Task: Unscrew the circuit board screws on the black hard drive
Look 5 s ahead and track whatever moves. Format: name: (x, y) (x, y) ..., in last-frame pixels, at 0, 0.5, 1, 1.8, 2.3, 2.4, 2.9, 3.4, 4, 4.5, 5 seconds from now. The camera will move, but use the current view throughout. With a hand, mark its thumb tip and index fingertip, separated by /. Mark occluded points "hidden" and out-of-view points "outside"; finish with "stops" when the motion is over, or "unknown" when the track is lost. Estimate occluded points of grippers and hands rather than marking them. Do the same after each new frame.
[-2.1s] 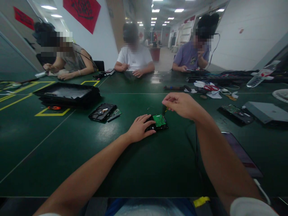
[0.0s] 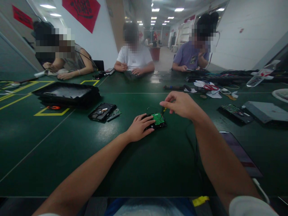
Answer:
right hand: (161, 103)/(166, 104) (162, 102)/(164, 102) (162, 101)/(162, 104) (163, 102)/(162, 102) (161, 101)/(161, 104) (161, 102)/(162, 102) (162, 100)/(160, 102) (163, 101)/(162, 102) (161, 101)/(162, 103) (162, 100)/(164, 103) (160, 100)/(161, 104)

